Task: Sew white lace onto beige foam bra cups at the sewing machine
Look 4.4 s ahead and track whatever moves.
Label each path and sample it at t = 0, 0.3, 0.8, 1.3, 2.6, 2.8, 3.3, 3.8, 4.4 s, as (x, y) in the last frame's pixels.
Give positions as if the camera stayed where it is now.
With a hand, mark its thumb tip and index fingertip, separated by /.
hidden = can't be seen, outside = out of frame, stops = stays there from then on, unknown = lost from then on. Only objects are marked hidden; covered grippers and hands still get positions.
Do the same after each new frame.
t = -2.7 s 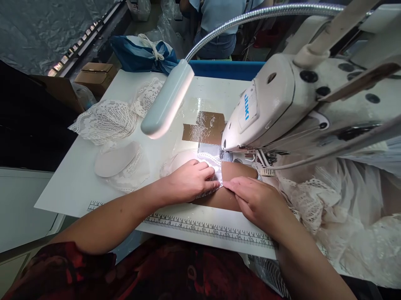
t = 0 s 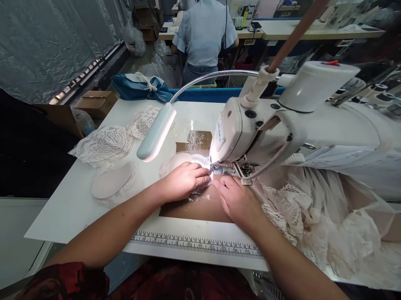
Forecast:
white lace-covered foam bra cup: (185, 171) (185, 165) (186, 164) (190, 190) (191, 180) (190, 178) (190, 170) stops
left hand: (200, 181)/(211, 178) (200, 177)/(211, 174) (198, 172)/(210, 166) (200, 180)/(197, 181) (200, 182)/(210, 175) (201, 180)/(210, 176) (205, 177)/(210, 171) (203, 187)/(209, 180) (205, 184)/(211, 177)

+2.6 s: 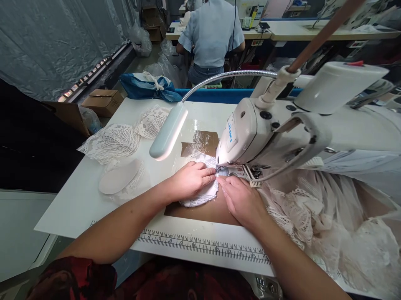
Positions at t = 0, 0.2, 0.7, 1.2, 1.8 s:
white lace-covered foam bra cup: (196, 181) (196, 178) (196, 170) stops

